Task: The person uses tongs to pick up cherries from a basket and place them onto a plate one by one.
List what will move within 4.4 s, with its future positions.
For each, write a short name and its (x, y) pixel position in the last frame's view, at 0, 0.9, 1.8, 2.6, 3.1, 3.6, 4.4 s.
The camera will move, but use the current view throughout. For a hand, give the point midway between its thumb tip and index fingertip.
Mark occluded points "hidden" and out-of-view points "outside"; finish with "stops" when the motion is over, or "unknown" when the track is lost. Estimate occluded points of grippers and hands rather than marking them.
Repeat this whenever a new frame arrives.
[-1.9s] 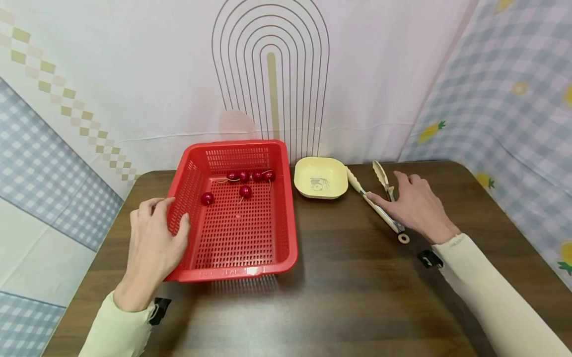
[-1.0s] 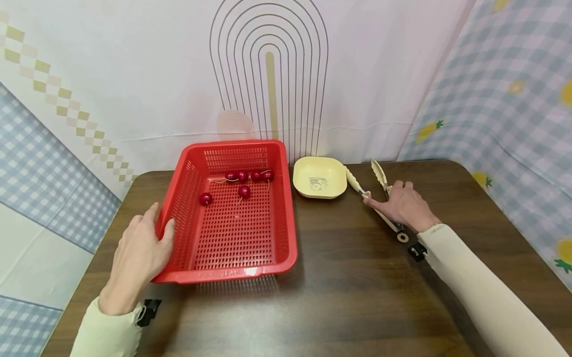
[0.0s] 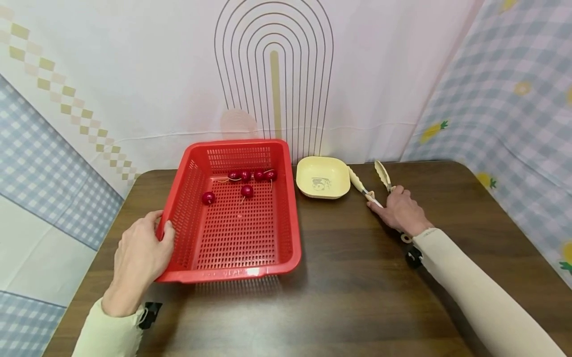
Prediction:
cream kitchen tongs: (379, 201) (380, 197) (382, 196) (382, 196) (383, 193) stops
right hand: (385, 201) (389, 197) (392, 188) (389, 195) (393, 192) (394, 193) (394, 188)

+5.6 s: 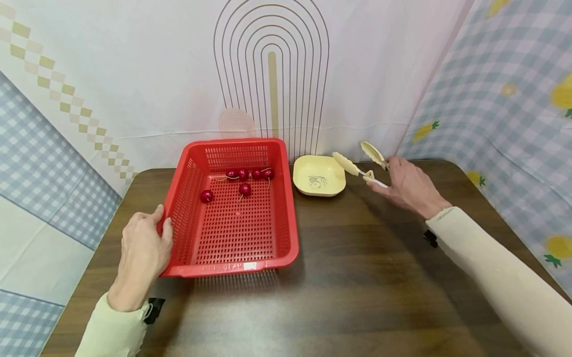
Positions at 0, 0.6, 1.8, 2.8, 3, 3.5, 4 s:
cream kitchen tongs: (373, 178) (368, 176) (358, 170) (349, 164) (346, 163) (341, 162) (334, 162)
right hand: (382, 180) (376, 172) (365, 167) (356, 162) (353, 161) (347, 158) (341, 157)

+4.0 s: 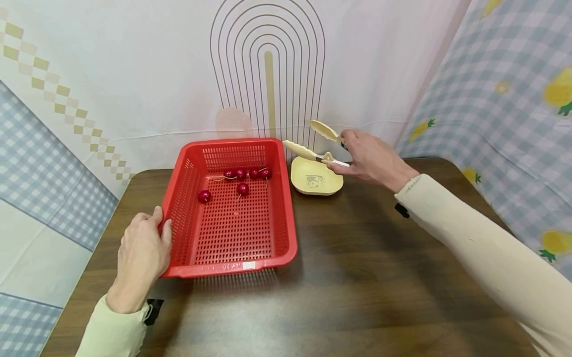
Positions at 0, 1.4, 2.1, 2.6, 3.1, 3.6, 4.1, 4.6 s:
cream kitchen tongs: (332, 161) (311, 164) (301, 164) (295, 166) (288, 171) (283, 176) (279, 180) (274, 185)
right hand: (338, 156) (318, 160) (308, 161) (301, 161) (292, 167) (287, 170) (285, 176) (279, 180)

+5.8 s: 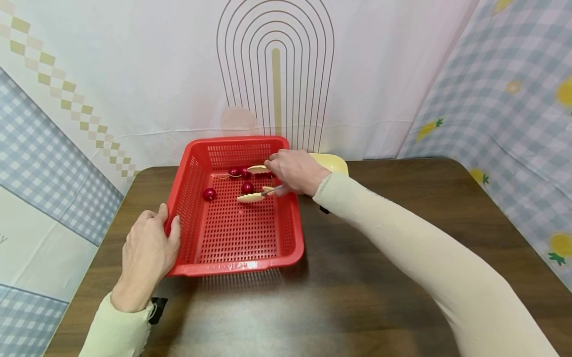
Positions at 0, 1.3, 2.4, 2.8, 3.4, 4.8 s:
cream kitchen tongs: (273, 190) (269, 185) (274, 175) (279, 171) (291, 162) (316, 152)
red cherry: (248, 187) (249, 185) (252, 173) (257, 169) (264, 159) (287, 145)
right hand: (276, 184) (275, 186) (281, 175) (288, 173) (300, 165) (326, 157)

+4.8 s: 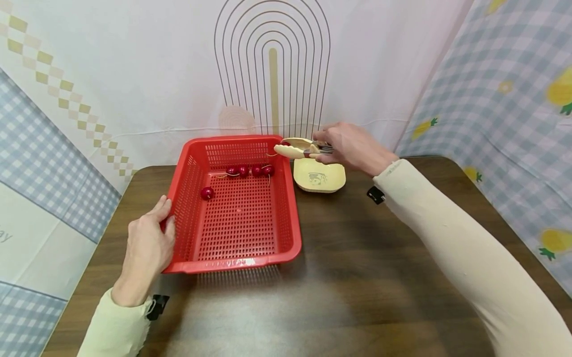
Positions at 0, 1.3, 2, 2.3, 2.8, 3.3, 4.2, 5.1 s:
cream kitchen tongs: (313, 151) (334, 154) (331, 166) (329, 171) (328, 172) (329, 169) (330, 163) (330, 158)
red cherry: (284, 144) (306, 146) (305, 157) (304, 163) (305, 171) (305, 178) stops
right hand: (323, 156) (342, 160) (340, 171) (339, 175) (338, 176) (338, 175) (339, 169) (337, 163)

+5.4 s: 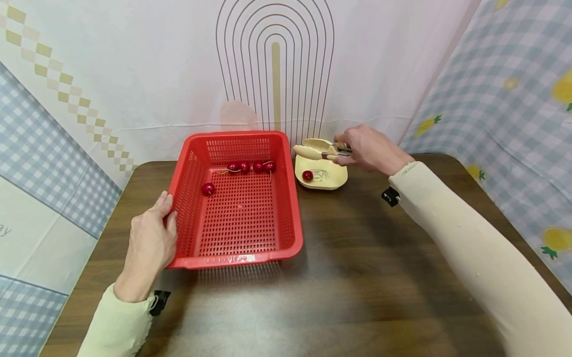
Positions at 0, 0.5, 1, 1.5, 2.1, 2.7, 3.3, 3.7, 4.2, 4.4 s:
cream kitchen tongs: (332, 154) (330, 151) (329, 148) (327, 146) (322, 147) (318, 148) (314, 150) (310, 150) (302, 151) (298, 152)
right hand: (339, 158) (339, 156) (339, 153) (336, 152) (332, 152) (329, 154) (326, 156) (320, 157) (312, 158) (309, 158)

